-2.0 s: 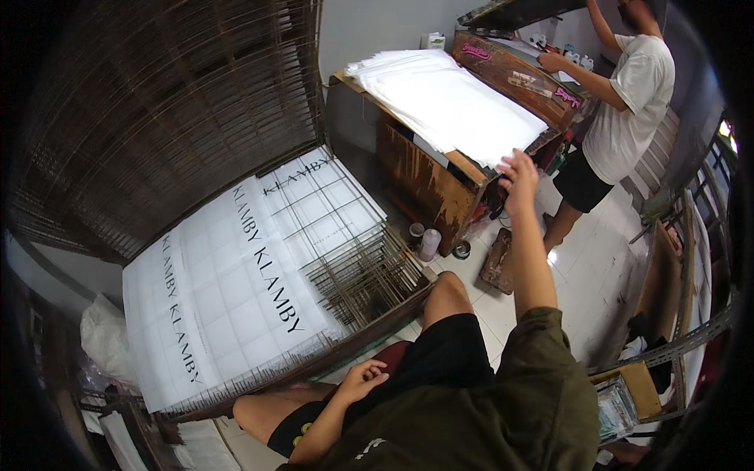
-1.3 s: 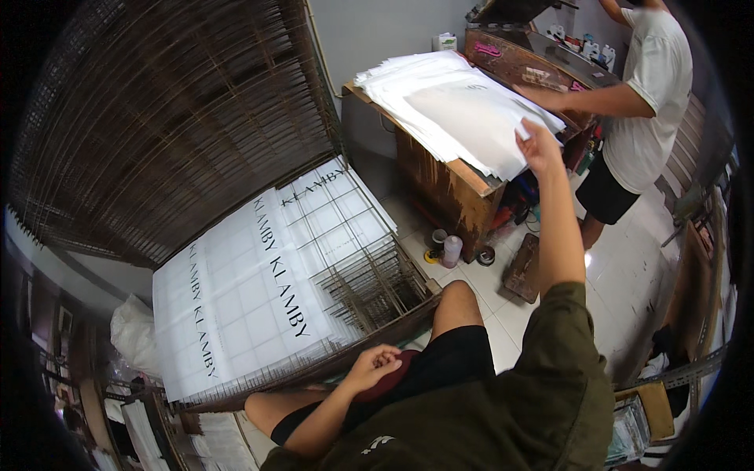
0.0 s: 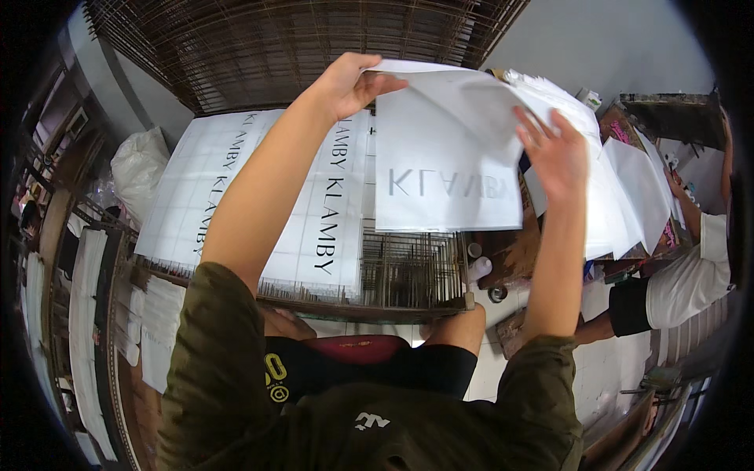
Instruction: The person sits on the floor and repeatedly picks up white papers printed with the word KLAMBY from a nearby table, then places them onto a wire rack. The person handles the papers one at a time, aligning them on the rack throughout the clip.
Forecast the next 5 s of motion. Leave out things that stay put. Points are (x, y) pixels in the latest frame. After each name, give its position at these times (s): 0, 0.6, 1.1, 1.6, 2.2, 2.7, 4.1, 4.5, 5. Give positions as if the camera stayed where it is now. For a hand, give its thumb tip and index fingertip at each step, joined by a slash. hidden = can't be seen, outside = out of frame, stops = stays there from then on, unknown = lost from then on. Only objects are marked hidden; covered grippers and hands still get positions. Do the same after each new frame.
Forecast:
white KLAMBY printed sheet: (448, 151) (427, 135) (418, 168) stops
hinged wire rack shelf: (312, 41) (312, 41) (312, 41) (312, 41) (312, 41) (312, 41) (302, 194) stops
left hand: (378, 57)/(389, 72) (365, 129)/(371, 131) (375, 187)/(370, 177) (368, 191)/(359, 179) (367, 193)/(358, 178) (395, 311)/(394, 289) (373, 353)/(370, 339) (371, 353)/(369, 340) (366, 351)/(363, 338)
right hand: (556, 117)/(546, 111) (506, 161)/(498, 159) (466, 211)/(465, 214) (464, 209)/(463, 210) (464, 209)/(465, 207) (483, 63)/(504, 43) (402, 312)/(413, 302) (512, 284)/(527, 272) (549, 271)/(575, 256)

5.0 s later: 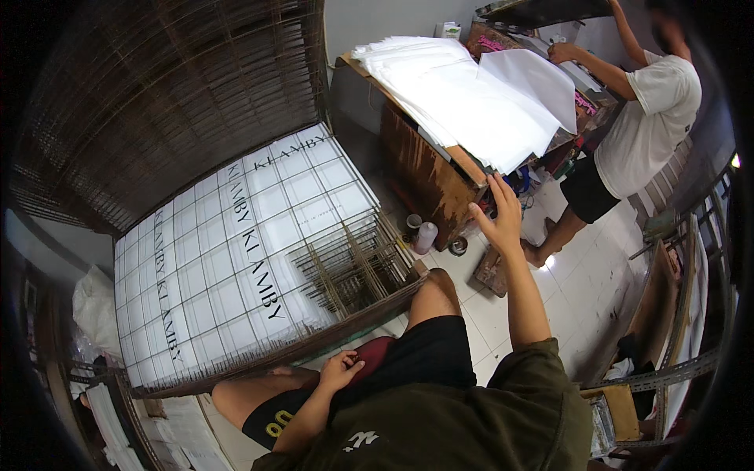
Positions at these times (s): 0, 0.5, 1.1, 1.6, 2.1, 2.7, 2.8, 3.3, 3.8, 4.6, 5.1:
white KLAMBY printed sheet: hidden hidden (481, 103) (483, 136) (379, 222) (159, 335) (139, 315) (111, 286) (140, 266) (144, 259) (145, 256)
left hand: (363, 364)/(355, 355) (362, 364)/(353, 356) (376, 363)/(368, 350) (452, 170)/(448, 183) (294, 172)/(308, 180) (169, 387)/(169, 380) (208, 421)/(198, 409) (365, 365)/(354, 355) (370, 355)/(359, 343) (384, 351)/(373, 337) (384, 349)/(374, 336)
right hand: (476, 206)/(494, 178) (581, 130)/(558, 134) (533, 129)/(521, 134) (485, 167)/(468, 164) (444, 205)/(415, 200) (129, 248)/(101, 223) (77, 281)/(67, 288) (82, 210)/(76, 210) (170, 245)/(169, 227) (177, 241)/(179, 223) (177, 239)/(180, 220)

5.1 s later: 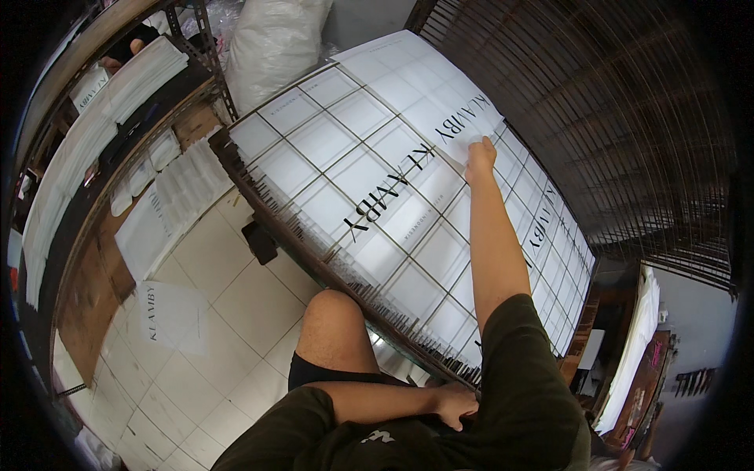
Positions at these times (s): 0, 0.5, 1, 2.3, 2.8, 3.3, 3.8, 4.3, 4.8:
white KLAMBY printed sheet: hidden hidden hidden (619, 416) (551, 378) (571, 386) (534, 168) (509, 182) (510, 182)
left hand: (462, 425)/(468, 411) (460, 423)/(465, 410) (441, 429)/(450, 413) (609, 411)/(603, 403) (643, 366)/(643, 360) (349, 320)/(350, 307) (333, 318)/(333, 305) (338, 322)/(338, 308) (340, 324)/(339, 309)
right hand: (470, 146)/(483, 137) (472, 142)/(483, 136) (580, 260)/(588, 244) (595, 424)/(598, 415) (569, 398)/(566, 378) (641, 395)/(650, 367) (606, 254)/(607, 225) (556, 244)/(559, 229) (555, 238)/(558, 224)

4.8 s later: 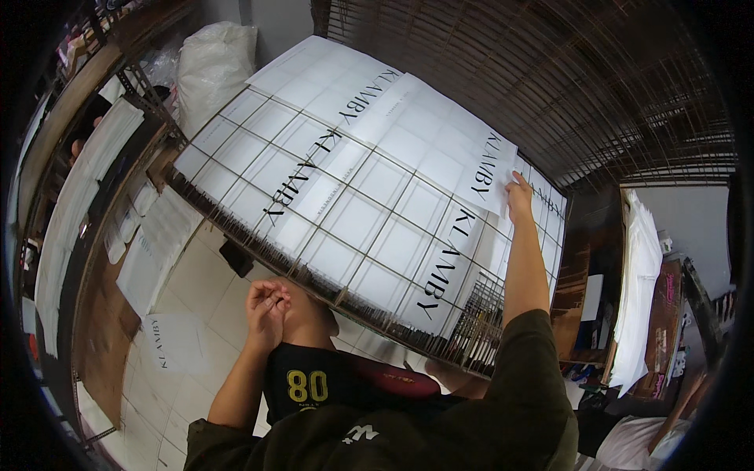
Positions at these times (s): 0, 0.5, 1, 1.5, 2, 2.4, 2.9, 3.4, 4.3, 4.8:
white KLAMBY printed sheet: hidden hidden hidden hidden hidden hidden hidden (646, 342) (631, 371) (573, 334)
left hand: (271, 300)/(271, 287) (270, 297)/(271, 284) (302, 306)/(298, 294) (395, 381)/(398, 370) (389, 367)/(386, 356) (387, 356)/(385, 348) (392, 350)/(385, 346) (387, 357)/(383, 354) (621, 367)/(615, 361) (675, 262)/(664, 269)
right hand: (509, 187)/(511, 173) (510, 196)/(514, 182) (613, 355)/(622, 351) (588, 370)/(606, 376) (586, 367)/(604, 375) (588, 364)/(606, 374) (586, 375)/(604, 376) (634, 400)/(626, 375) (613, 376)/(613, 356) (588, 355)/(581, 320)

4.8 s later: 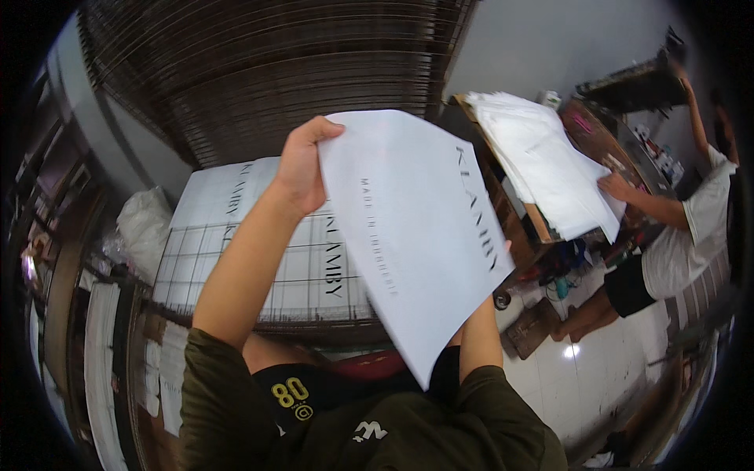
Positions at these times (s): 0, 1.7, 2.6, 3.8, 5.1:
white KLAMBY printed sheet: (415, 230) (183, 258) (204, 269) stops
left hand: (335, 128)/(367, 134) (423, 367)/(414, 369) (408, 376)/(414, 354) (407, 380)/(414, 357) (407, 383)/(406, 371)
right hand: (504, 236)/(471, 218) (219, 251)/(222, 226) (246, 268)/(250, 248) stops

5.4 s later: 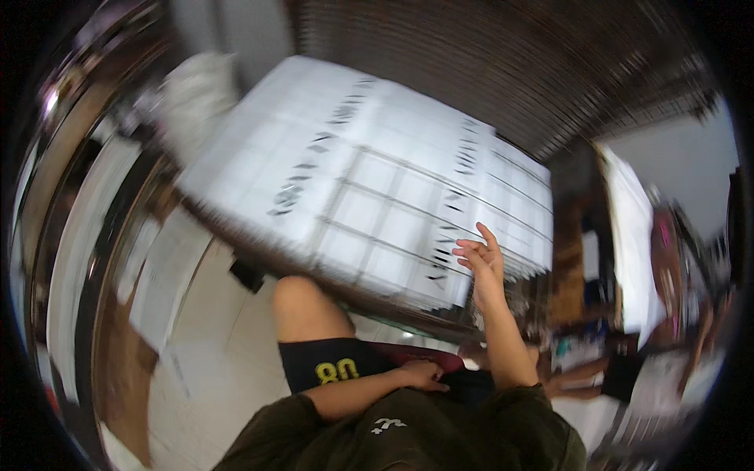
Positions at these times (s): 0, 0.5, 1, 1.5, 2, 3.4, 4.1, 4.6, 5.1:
white KLAMBY printed sheet: hidden hidden (637, 263) (634, 264) (631, 304) (399, 211) (384, 221) stops
left hand: (448, 390)/(431, 382) (431, 379)/(411, 375) (419, 362)/(403, 362) (491, 363)/(480, 357) (622, 279)/(615, 278) (353, 126)/(341, 124) (437, 390)/(433, 376) (435, 383)/(422, 370) (432, 383)/(421, 371)
right hand: (466, 249)/(477, 226) (631, 325)/(633, 322) (666, 325)/(650, 310) (638, 311)/(637, 309) (612, 323)/(615, 314) (478, 253)/(480, 239) (476, 248)/(480, 233) stops

